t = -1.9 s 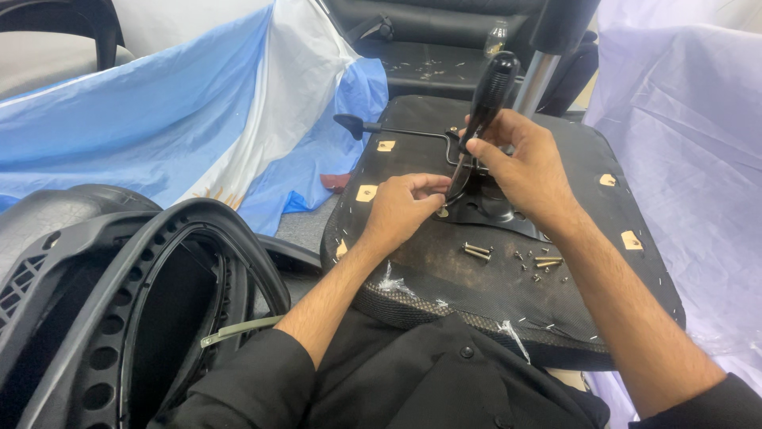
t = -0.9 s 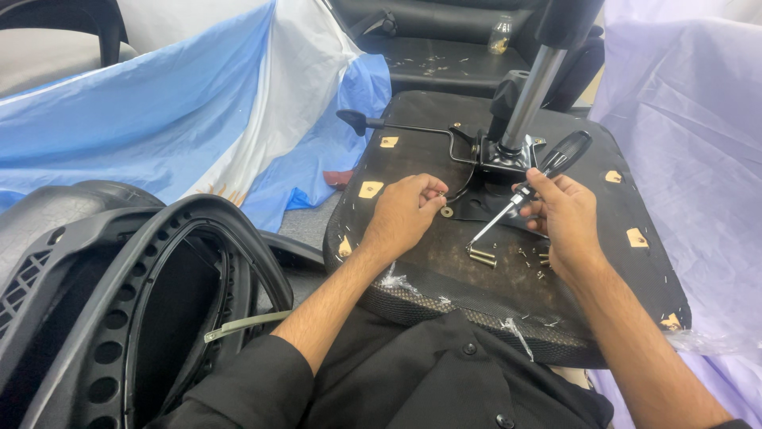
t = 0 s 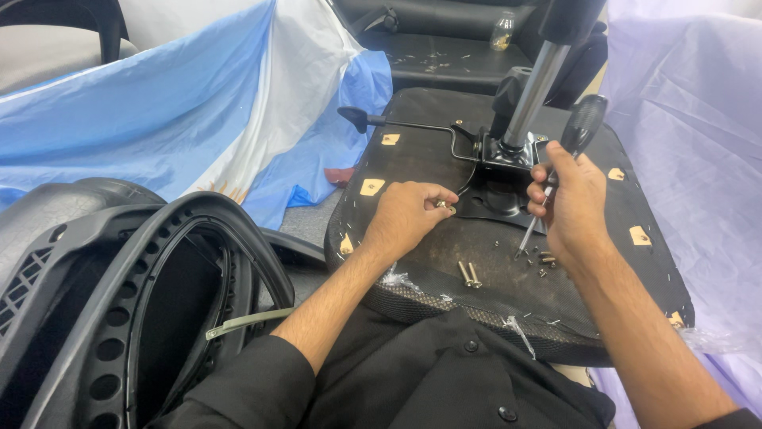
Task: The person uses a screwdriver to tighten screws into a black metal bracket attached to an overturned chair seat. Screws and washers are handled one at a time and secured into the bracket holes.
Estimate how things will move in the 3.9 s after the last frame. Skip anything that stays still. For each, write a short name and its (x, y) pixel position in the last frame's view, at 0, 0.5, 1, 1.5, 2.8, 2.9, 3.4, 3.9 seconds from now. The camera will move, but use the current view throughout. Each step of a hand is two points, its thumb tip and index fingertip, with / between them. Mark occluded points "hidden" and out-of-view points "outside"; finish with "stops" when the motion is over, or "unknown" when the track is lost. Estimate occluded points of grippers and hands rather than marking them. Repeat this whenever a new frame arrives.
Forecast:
black-handled screwdriver: (560, 167) (605, 151) (625, 162) (596, 189) (545, 218) (544, 219) (538, 223) (533, 225)
short brass screw with washer: (445, 207) (453, 209) (447, 207) (453, 205) (497, 208) (495, 209) (488, 215) (484, 216)
left hand: (450, 211)/(453, 200) (457, 207)/(458, 202) (461, 210)/(458, 207) (454, 196)/(453, 195) (481, 199)/(495, 183) (480, 199)/(493, 180) (485, 206)/(497, 173) (475, 212)/(496, 176)
right hand: (553, 143)/(553, 157) (608, 115)/(601, 144) (625, 118)/(619, 154) (566, 166)/(551, 167) (505, 210)/(512, 201) (503, 210)/(510, 202) (495, 215)/(501, 206) (490, 218)/(495, 210)

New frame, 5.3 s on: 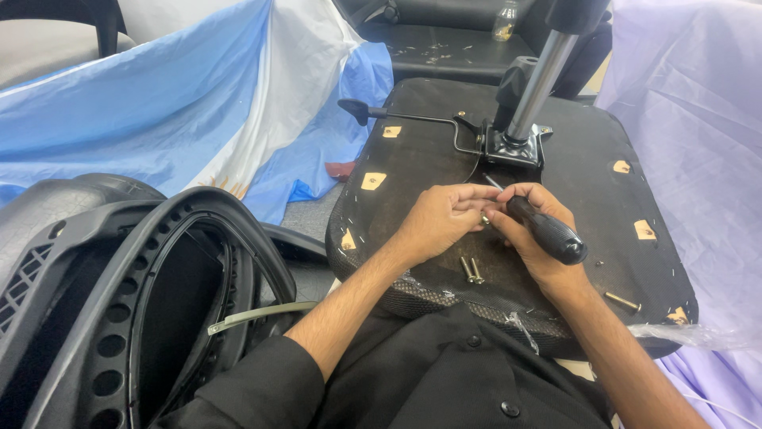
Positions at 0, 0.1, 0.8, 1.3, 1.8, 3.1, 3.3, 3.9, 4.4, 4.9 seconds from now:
black-handled screwdriver: (532, 219) (532, 219) (531, 219) (532, 219) (557, 212) (671, 166) (668, 179) (682, 180) (685, 182) (677, 178)
short brass screw with washer: (485, 219) (484, 219) (483, 217) (483, 218) (480, 216) (482, 251) (482, 257) hidden hidden hidden
long brass bolt: (621, 302) (621, 302) (621, 302) (621, 302) (621, 302) (621, 302) (621, 302) (621, 302) (615, 279) (606, 267)
left hand: (483, 209)/(496, 190) (482, 204)/(494, 187) (482, 214)/(497, 194) (480, 214)/(495, 198) (479, 209)/(491, 197) (489, 267)/(501, 221) (468, 282)/(491, 249) (604, 289)/(610, 251) (604, 273)/(594, 272) (602, 272)/(600, 268)
right hand: (489, 214)/(497, 202) (490, 214)/(498, 201) (490, 214)/(497, 202) (490, 213)/(497, 203) (517, 196)/(524, 185) (640, 135)/(627, 161) (672, 137)/(647, 172) (694, 144)/(667, 179) (693, 146)/(666, 185) (682, 136)/(659, 178)

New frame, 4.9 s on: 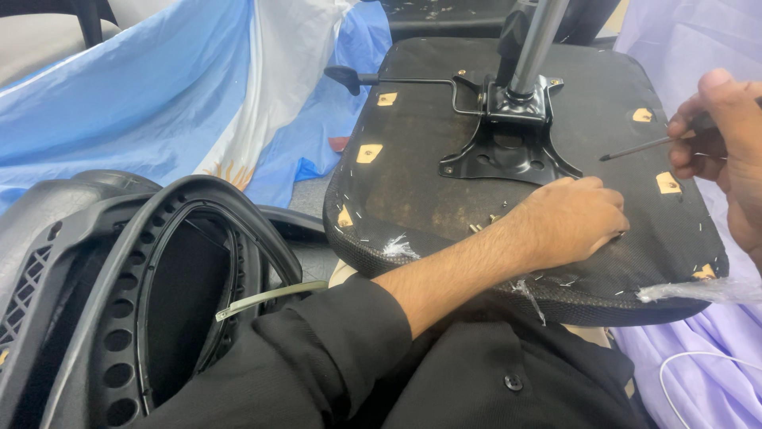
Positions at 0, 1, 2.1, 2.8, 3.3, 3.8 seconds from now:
black-handled screwdriver: (702, 125) (679, 91) (669, 86) (651, 86) (648, 86) (645, 83)
long brass bolt: (620, 231) (583, 227) stops
left hand: (616, 236)/(615, 233) (569, 179)/(584, 172) (581, 174)/(585, 171) stops
right hand: (709, 75)/(682, 128) (636, 114)/(642, 107) (620, 102)/(645, 97) (616, 111)/(621, 103) (621, 111)/(622, 98) (614, 113)/(621, 102)

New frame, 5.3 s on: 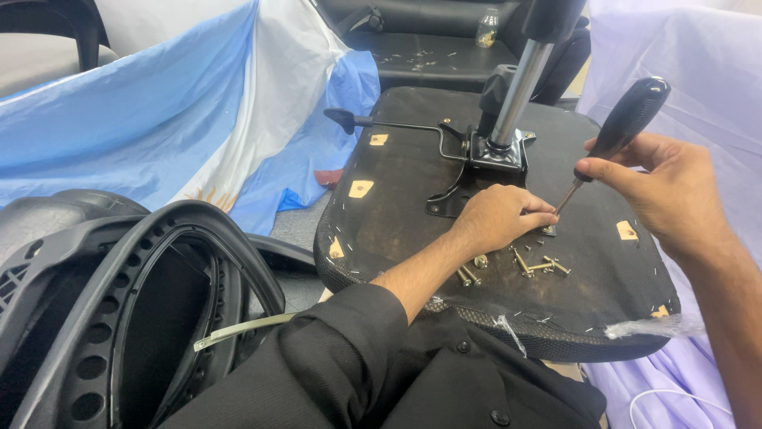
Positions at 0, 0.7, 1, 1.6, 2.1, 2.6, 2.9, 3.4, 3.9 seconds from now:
right hand: (585, 166)/(591, 152) (578, 168)/(585, 151) (589, 164)/(585, 149) (589, 165)/(587, 149) (581, 168)/(587, 154) (577, 167)/(582, 147) (586, 165)/(595, 143) (583, 168)/(592, 148) (585, 169)/(606, 146)

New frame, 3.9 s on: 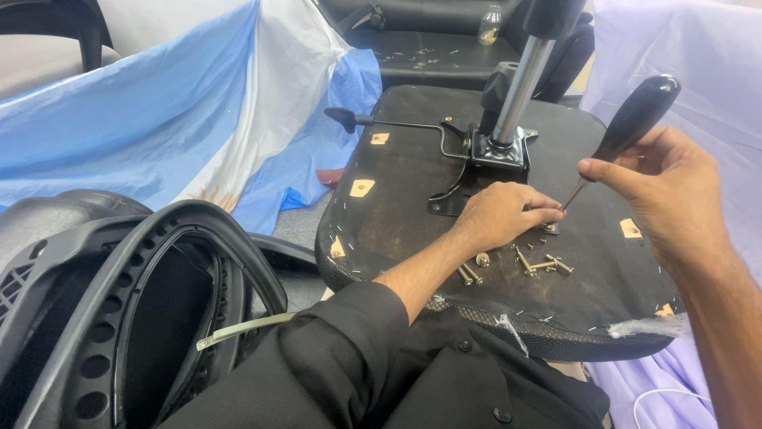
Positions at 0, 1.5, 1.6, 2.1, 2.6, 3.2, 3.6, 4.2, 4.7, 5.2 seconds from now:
right hand: (588, 167)/(610, 144) (588, 171)/(593, 151) (588, 170)/(596, 147) (589, 168)/(597, 148) (586, 168)/(592, 147) (589, 165)/(597, 147) (602, 159)/(603, 137) (608, 159)/(609, 135) (604, 160)/(612, 135) (593, 162)/(605, 139)

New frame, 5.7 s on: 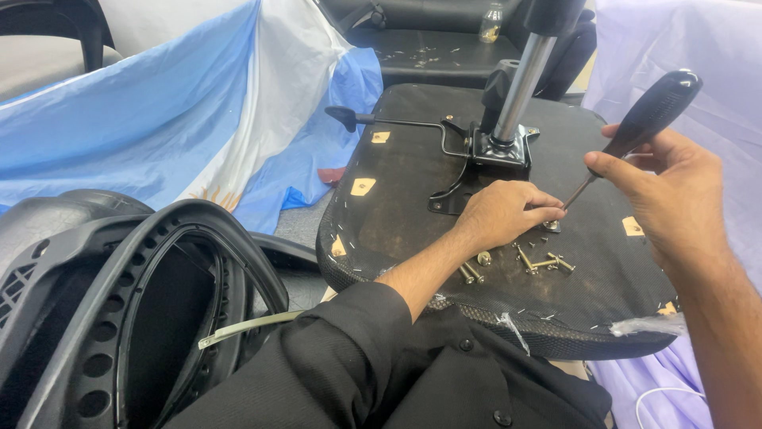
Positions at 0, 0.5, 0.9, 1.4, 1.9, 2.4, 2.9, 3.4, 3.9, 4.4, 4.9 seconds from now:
right hand: (593, 162)/(606, 139) (596, 158)/(601, 135) (612, 160)/(609, 133) (605, 158)/(609, 130) (601, 159)/(605, 130) (597, 159)/(605, 137) (598, 158)/(608, 145) (602, 154)/(614, 132) (603, 154)/(615, 132) stops

